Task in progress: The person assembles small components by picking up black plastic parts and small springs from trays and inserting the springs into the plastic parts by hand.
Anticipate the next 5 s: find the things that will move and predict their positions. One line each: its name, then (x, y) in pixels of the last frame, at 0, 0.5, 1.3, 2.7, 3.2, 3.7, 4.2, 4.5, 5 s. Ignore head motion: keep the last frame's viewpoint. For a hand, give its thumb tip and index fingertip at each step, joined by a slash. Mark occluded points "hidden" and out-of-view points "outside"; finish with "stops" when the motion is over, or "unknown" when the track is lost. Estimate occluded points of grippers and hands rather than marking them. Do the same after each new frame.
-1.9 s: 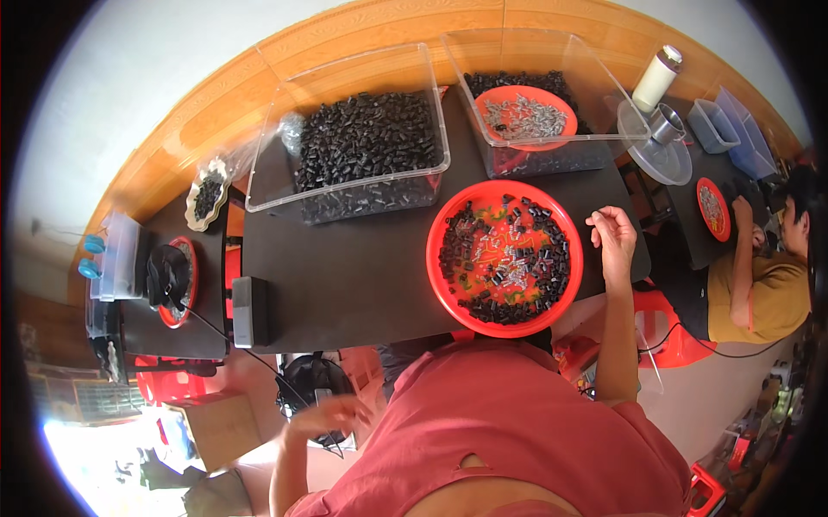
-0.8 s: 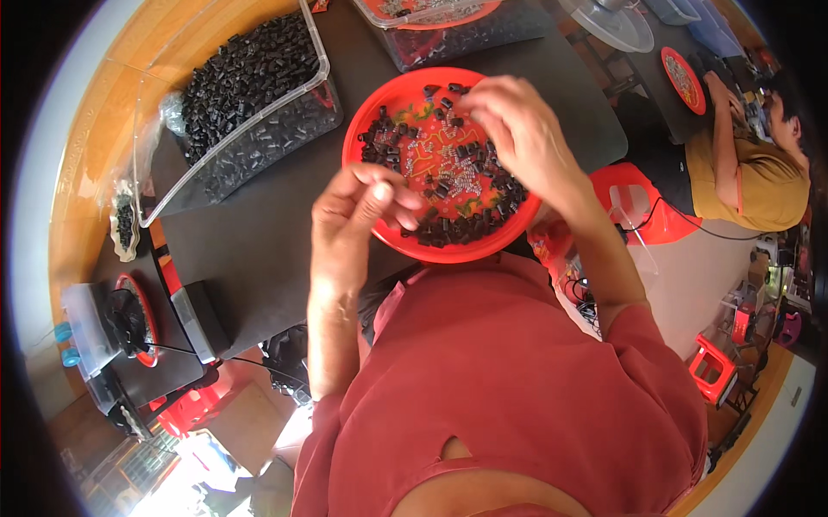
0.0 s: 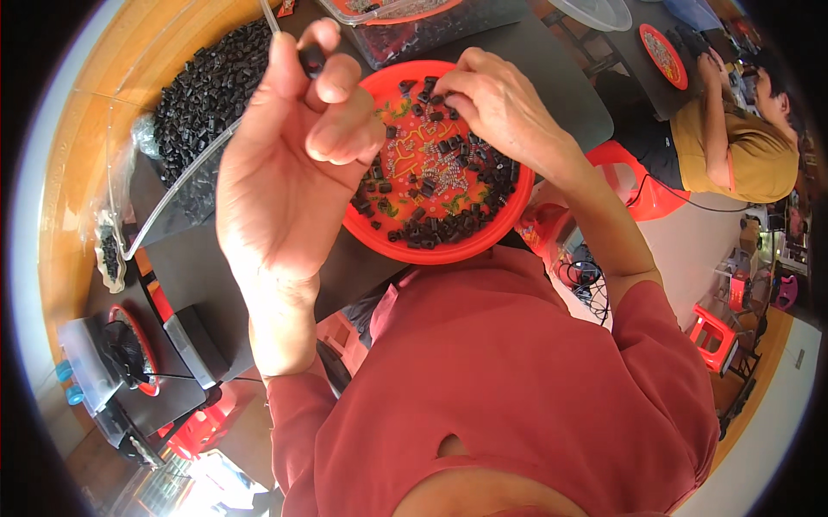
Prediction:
black plastic shell: (312, 59) (283, 54) (414, 62) (414, 63) (407, 64) (394, 49) (335, 37) (305, 33) (283, 36)
left hand: (263, 49)/(331, 34) (238, 44)/(293, 28) (392, 49)/(417, 58) (397, 73)/outside (390, 69)/(364, 1) (375, 50)/(388, 19) (316, 44)/(333, 15) (274, 50)/(304, 10) (257, 54)/(280, 14)
right hand: (461, 93)/(450, 87) (437, 108)/(436, 101) (453, 60)/(449, 16) (456, 53)/outside (440, 59)/(418, 14) (449, 59)/(444, 14) (501, 386)/(470, 441) (437, 408)/(417, 450) (393, 491)/(391, 507)

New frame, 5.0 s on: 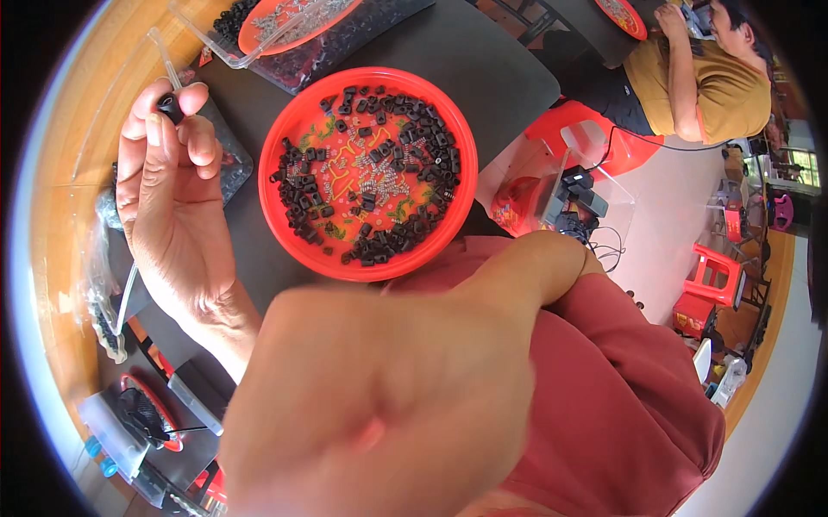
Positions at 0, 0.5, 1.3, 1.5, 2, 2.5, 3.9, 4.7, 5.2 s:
black plastic shell: (169, 107) (158, 96) (126, 109) (117, 113) (122, 114) (127, 114) hidden (203, 86) (189, 87)
left hand: (150, 134)/(163, 86) (128, 143)/(144, 85) (112, 147)/(128, 92) (101, 155)/(117, 98) (88, 179)/(109, 97) (97, 158)/(113, 93) (147, 138)/(156, 80) (186, 100)/(204, 55) (169, 107)/(183, 63)
right hand: outside outside outside (339, 509)/(331, 507) (388, 176)/(388, 159) (394, 82)/(389, 79) (370, 117)/(365, 112) (412, 97)/(406, 101) (403, 80)/(396, 77)

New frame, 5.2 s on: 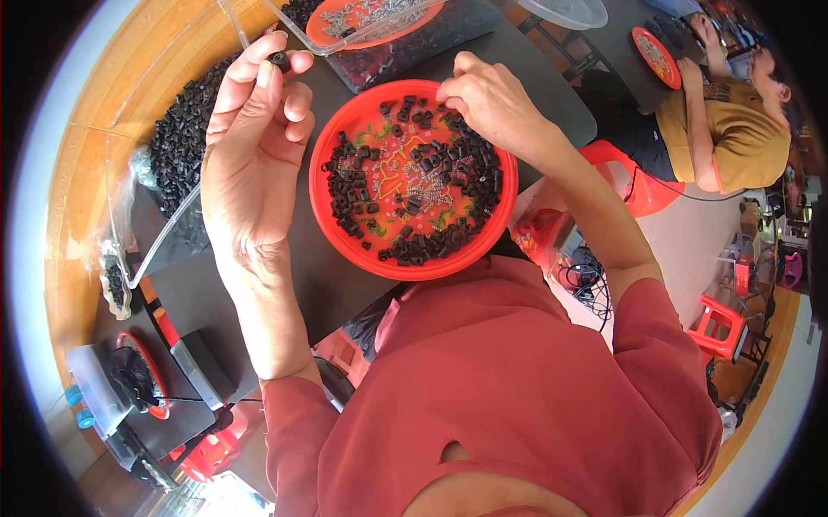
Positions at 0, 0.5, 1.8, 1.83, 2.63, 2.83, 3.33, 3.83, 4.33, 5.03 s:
black plastic shell: (278, 62) (324, 72) (396, 90) (396, 90) (407, 97) (407, 98) (430, 102) (463, 123) hidden hidden
small black plastic insert: hidden hidden (411, 79) (411, 81) (416, 91) (413, 94) (435, 97) hidden hidden hidden
left hand: (256, 76)/(276, 38) (299, 73)/(327, 47) (399, 97)/(386, 65) (397, 97)/(384, 66) (403, 102)/(398, 91) (405, 104)/(399, 104) (422, 109)/(410, 115) (448, 132)/(433, 137) (190, 99)/(181, 80) (213, 83)/(209, 63)
right hand: (455, 100)/(449, 95) (448, 111)/(447, 107) (423, 85)/(410, 75) (423, 85)/(410, 77) (427, 89)/(416, 95) (425, 96)/(418, 100) (445, 109)/(441, 108) (472, 130)/(480, 126) (352, 84)/(361, 74) (411, 129)/(402, 123)

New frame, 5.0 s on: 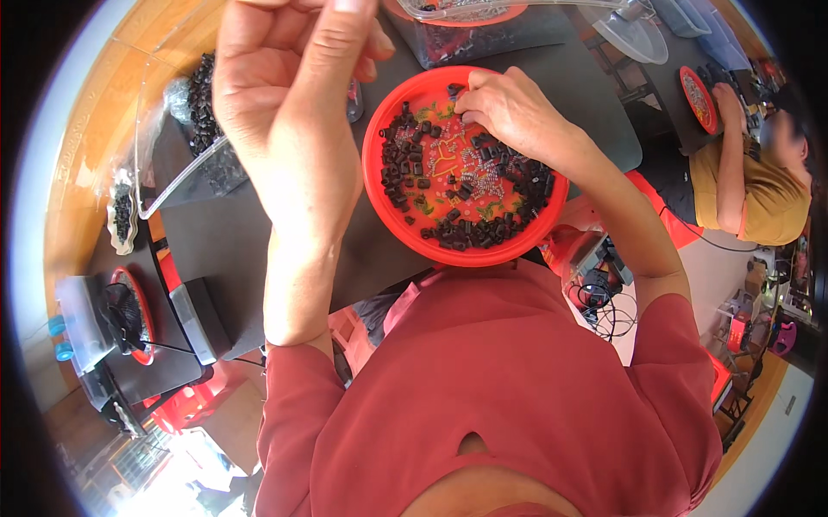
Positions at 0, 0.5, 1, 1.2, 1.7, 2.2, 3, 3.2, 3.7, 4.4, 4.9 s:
black plastic shell: hidden hidden hidden (445, 37) (460, 46) (475, 56) (495, 81) (493, 69) (473, 51) (492, 71) (499, 85)
left hand: outside (477, 56)/(468, 35) (443, 35)/(461, 38) (422, 19)/(447, 29) (409, 16)/(437, 9) (468, 52)/(481, 39) (486, 81)/(486, 74) (475, 67)/(488, 63) (457, 50)/(473, 39) (486, 75)/(486, 65) (492, 87)/(492, 84)
right hand: (473, 116)/(465, 108) (481, 108)/(482, 96) (497, 54)/(502, 43) (506, 94)/(506, 91) (464, 120)/(462, 114) (526, 73)/(524, 60) (520, 75)/(522, 23) (511, 80)/(504, 66) (496, 111)/(496, 104) (517, 74)/(502, 65) (516, 88)/(509, 92)

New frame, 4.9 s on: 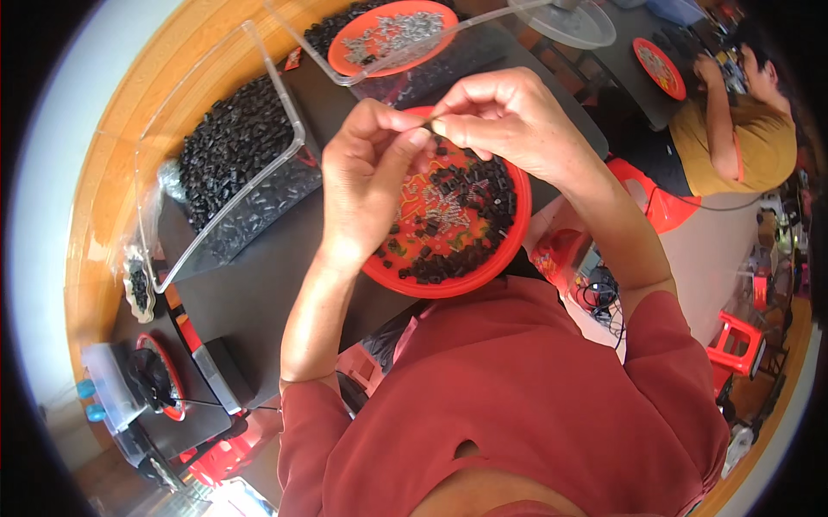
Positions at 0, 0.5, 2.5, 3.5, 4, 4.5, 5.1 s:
black plastic shell: (427, 128) (455, 134) hidden hidden hidden hidden hidden
small black plastic insert: (432, 124) (458, 130) hidden hidden hidden hidden hidden
black plastic shell: hidden hidden hidden (363, 94) (380, 106) (398, 115) (384, 109)
small metal spring: hidden hidden hidden hidden (419, 163) (410, 115) hidden
left hand: (420, 132)/(419, 130) (446, 143)/(444, 145) (458, 166)/(455, 145) (350, 102)/(361, 80) (370, 110)/(379, 89) (392, 119)/(397, 101) (364, 116)/(386, 97)
right hand: (441, 127)/(440, 131) (467, 138)/(465, 141) (419, 173)/(411, 161) (423, 163)/(425, 160) (433, 166)/(436, 158) (427, 112)/(427, 99) (429, 110)/(429, 95)

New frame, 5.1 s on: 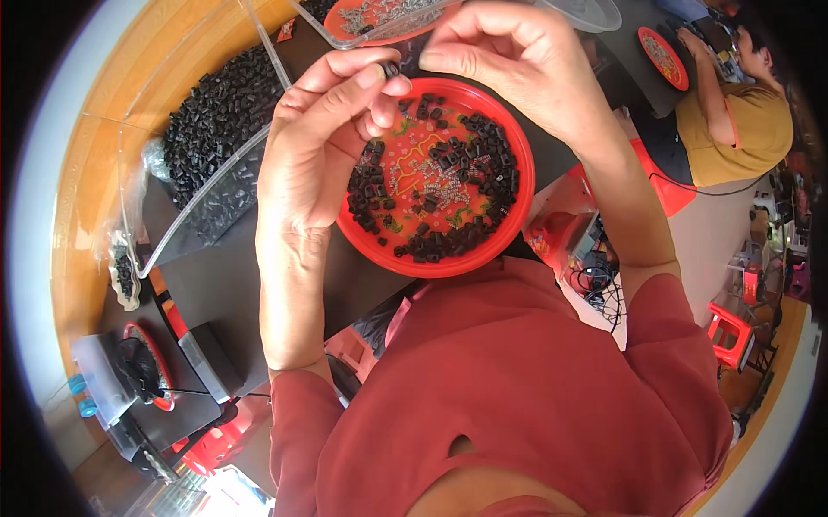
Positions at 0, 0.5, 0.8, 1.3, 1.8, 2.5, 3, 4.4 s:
black plastic shell: (388, 70) (368, 58) (373, 61) (398, 72) (413, 80) (440, 85) (450, 99) hidden
small black plastic insert: hidden hidden hidden (412, 67) (419, 76) (445, 81) (454, 96) hidden
left hand: (366, 76)/(391, 58) (341, 67)/(364, 45) (356, 67)/(373, 49) (396, 78)/(396, 65) (406, 86)/(405, 78) (430, 92)/(428, 89) (441, 108)/(438, 98) (567, 338)/(559, 332)
right hand: (435, 75)/(435, 60) (439, 101)/(452, 96) (446, 104)/(452, 97) (428, 70)/(416, 63) (434, 77)/(424, 82) (456, 88)/(447, 89) (463, 98)/(459, 104) (398, 128)/(391, 123)

